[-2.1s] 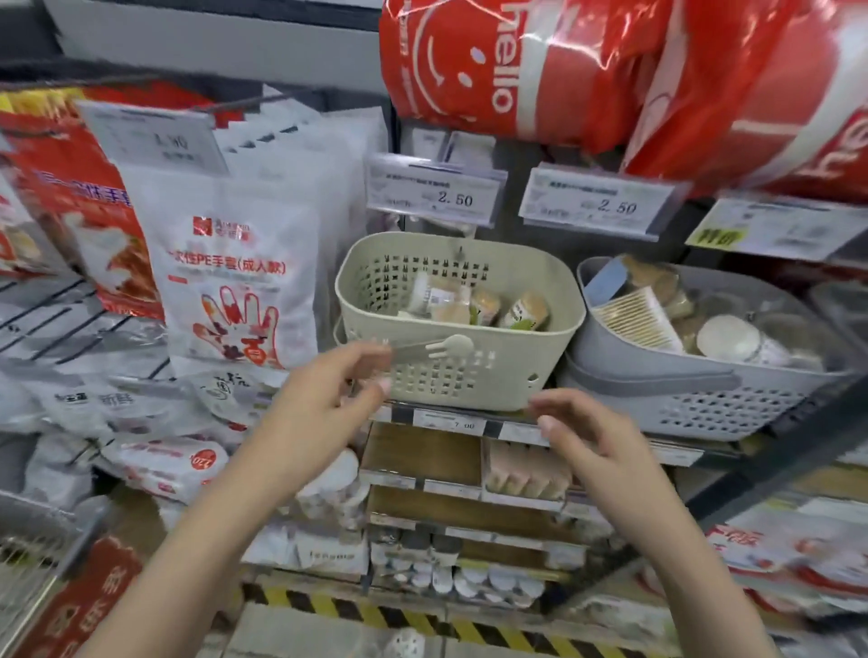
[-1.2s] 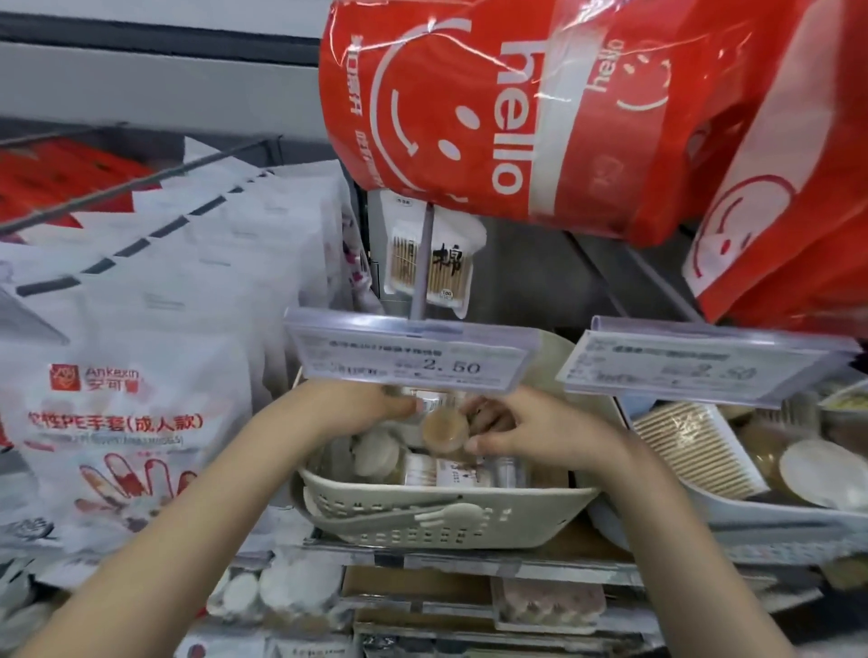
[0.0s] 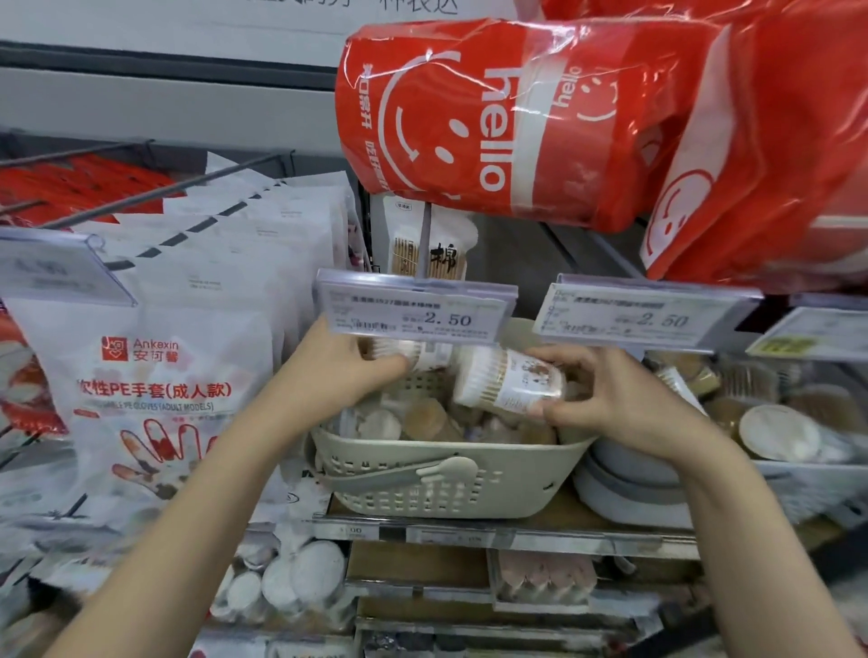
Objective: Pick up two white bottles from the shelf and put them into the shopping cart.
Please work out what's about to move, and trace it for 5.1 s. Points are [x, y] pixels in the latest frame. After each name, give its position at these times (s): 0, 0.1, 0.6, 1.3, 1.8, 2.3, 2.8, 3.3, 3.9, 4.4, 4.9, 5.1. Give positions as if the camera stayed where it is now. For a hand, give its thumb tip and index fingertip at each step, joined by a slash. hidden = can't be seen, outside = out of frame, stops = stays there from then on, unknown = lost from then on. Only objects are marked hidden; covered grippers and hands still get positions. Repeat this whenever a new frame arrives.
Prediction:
white-capped toothpick bottle: [411, 353] [409, 360] [271, 600] hidden hidden outside hidden hidden hidden hidden outside hidden
white-capped toothpick bottle: [509, 381] [522, 384] [522, 527] outside outside outside outside outside outside outside stops
left hand: [417, 357]/[423, 332] [411, 373]/[407, 326] outside/[222, 511] unknown
right hand: [524, 413]/[512, 353] [534, 425]/[529, 354] [518, 605]/[522, 474] outside outside outside outside outside outside outside outside outside

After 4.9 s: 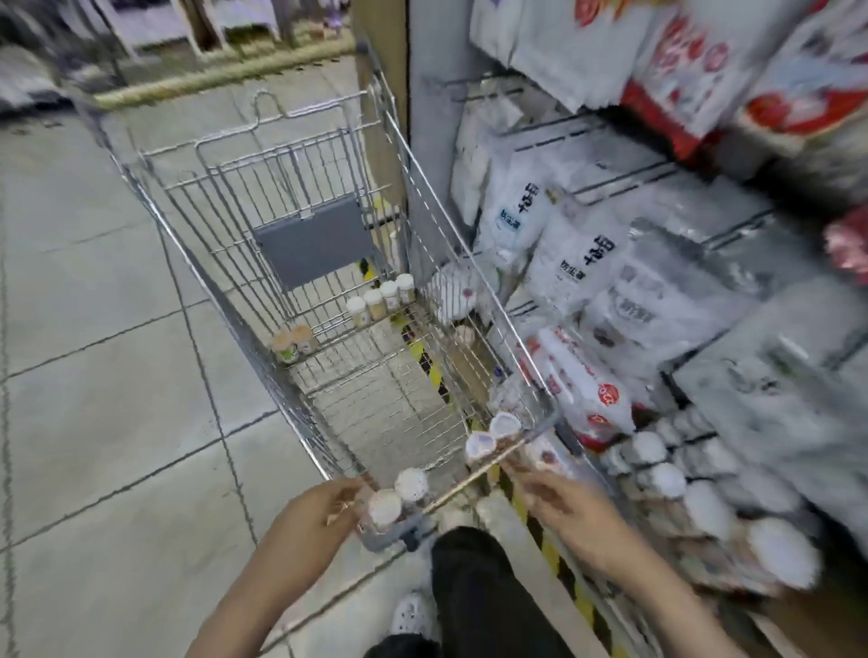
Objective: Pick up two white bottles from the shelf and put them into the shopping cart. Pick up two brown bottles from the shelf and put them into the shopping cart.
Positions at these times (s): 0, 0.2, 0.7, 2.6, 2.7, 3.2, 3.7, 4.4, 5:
left hand: [363, 502]/[375, 488] [408, 551]/[427, 541] outside outside outside unknown
right hand: [523, 503]/[510, 490] [592, 609]/[582, 590] outside outside outside unknown

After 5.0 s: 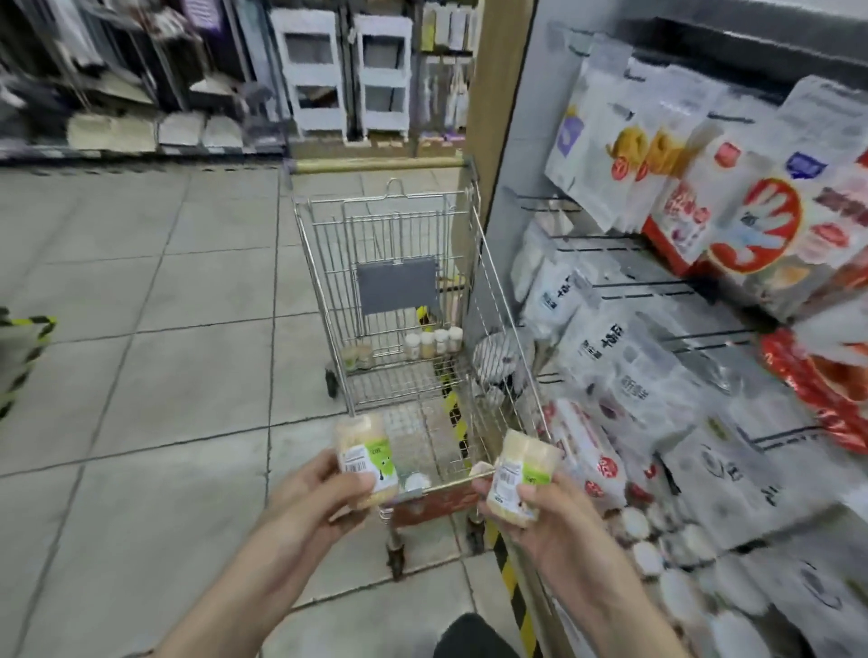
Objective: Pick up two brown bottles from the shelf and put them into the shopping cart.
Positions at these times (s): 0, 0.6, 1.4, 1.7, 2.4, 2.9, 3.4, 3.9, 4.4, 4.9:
brown toothpick bottle with green label: [366, 460] [392, 333] [384, 360] [382, 360] [382, 349] [377, 350] stops
brown toothpick bottle with green label: [522, 478] [451, 321] [413, 354] [401, 348] [397, 352] [392, 346] stops
left hand: [373, 496]/[388, 459] [414, 336]/[393, 328] [397, 366]/[383, 358] [395, 365]/[380, 358] [382, 364]/[379, 348] [380, 363]/[372, 351] [384, 372]/[380, 368] [404, 395]/[406, 398] [375, 440]/[384, 434] [432, 558]/[448, 556]
right hand: [517, 511]/[495, 455] [441, 330]/[446, 320] [405, 365]/[410, 355] [398, 362]/[398, 347] [392, 357]/[396, 350] [390, 351]/[395, 346] [400, 365]/[402, 356] [435, 396]/[429, 395] [479, 453]/[473, 449] [609, 650]/[596, 634]

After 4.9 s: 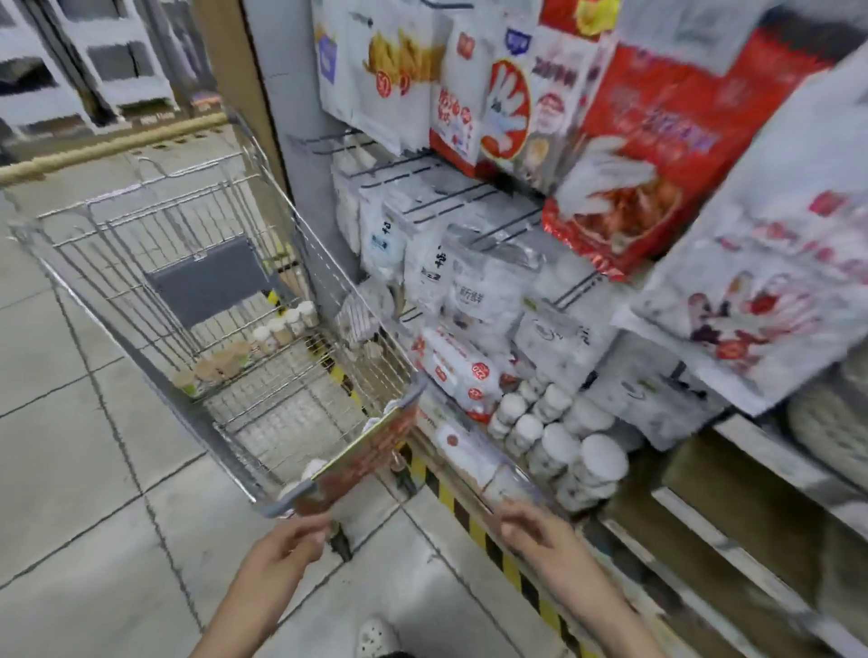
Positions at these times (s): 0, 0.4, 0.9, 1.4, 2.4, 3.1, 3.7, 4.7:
brown toothpick bottle: hidden hidden outside outside outside outside outside [138, 513]
brown toothpick bottle: hidden hidden hidden hidden outside outside outside [319, 437]
left hand: [321, 543]/[334, 534] [633, 590]/[654, 594] outside outside outside outside outside [151, 520]/[135, 488]
right hand: [500, 529]/[488, 522] outside outside outside outside outside outside [298, 470]/[302, 420]

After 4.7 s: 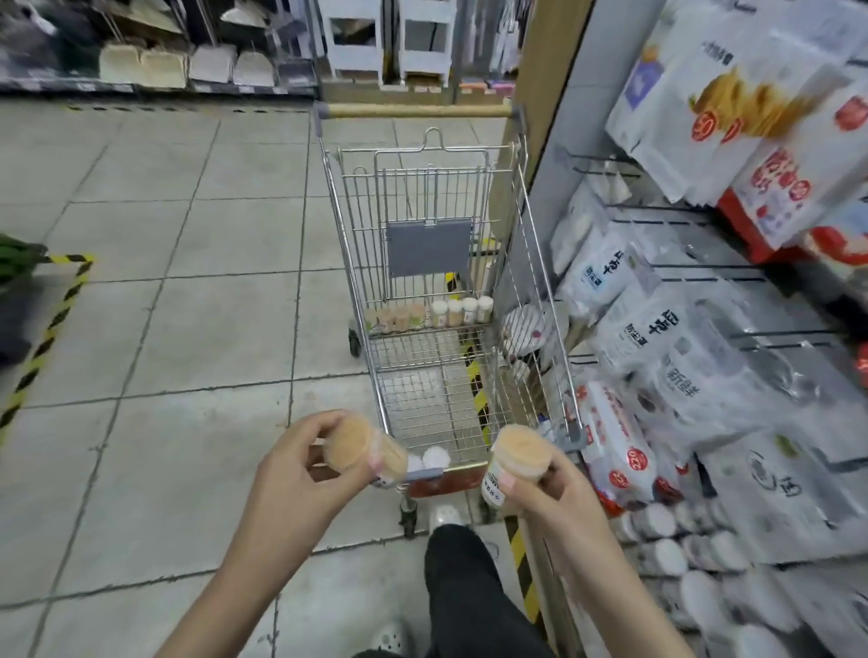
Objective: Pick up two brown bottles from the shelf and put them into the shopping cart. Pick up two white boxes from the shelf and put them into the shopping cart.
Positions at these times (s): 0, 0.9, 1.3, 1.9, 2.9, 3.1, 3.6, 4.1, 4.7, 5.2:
brown toothpick bottle: [364, 450] [391, 316] [383, 325] [377, 331] [371, 327] [371, 327] [371, 327] [371, 327] hidden hidden
brown toothpick bottle: [514, 465] [439, 314] [413, 325] [393, 327] [388, 327] [388, 327] [388, 327] [388, 327] hidden hidden
left hand: [379, 468]/[367, 426] [404, 313]/[383, 303] [390, 320]/[374, 316] [385, 330]/[368, 322] [390, 340]/[391, 336] [409, 343]/[407, 342] [423, 410]/[428, 405] [388, 494]/[401, 489] outside unknown
right hand: [486, 486]/[501, 438] [427, 326]/[431, 311] [405, 335]/[406, 324] [389, 336]/[389, 324] [420, 349]/[415, 344] [439, 359]/[437, 354] [471, 417]/[463, 408] [515, 550]/[508, 534] outside unknown

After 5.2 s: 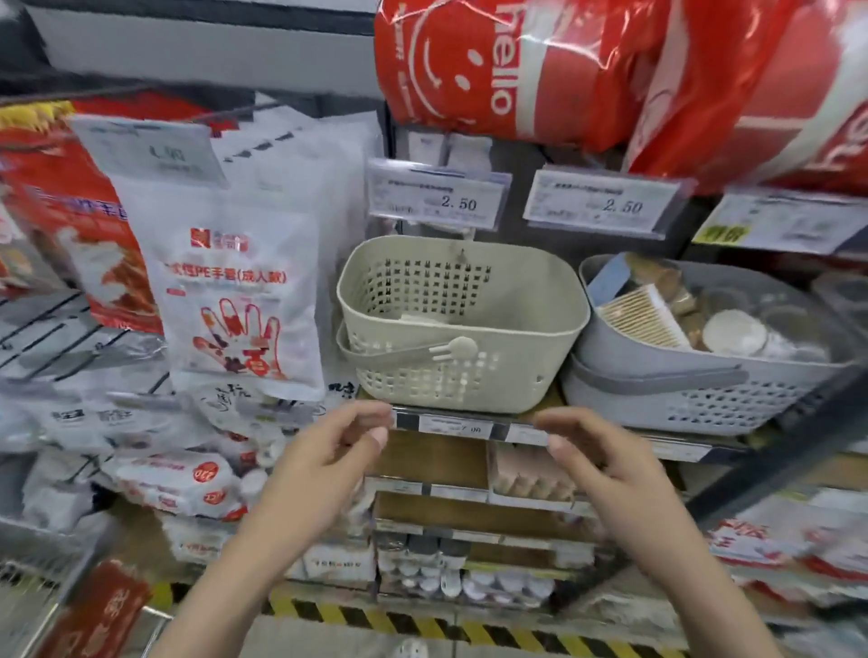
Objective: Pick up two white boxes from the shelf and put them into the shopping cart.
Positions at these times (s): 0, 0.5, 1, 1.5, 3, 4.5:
small white box: hidden [436, 314] [450, 340] [447, 335] outside outside
small white box: hidden [503, 317] [511, 348] [506, 345] [266, 562] outside
left hand: [383, 428]/[402, 409] [436, 269]/[450, 259] [447, 341]/[446, 326] [443, 349]/[444, 324] outside outside
right hand: [544, 437]/[527, 422] [499, 289]/[486, 280] [499, 342]/[499, 331] [509, 361]/[507, 348] [256, 590]/[267, 527] outside

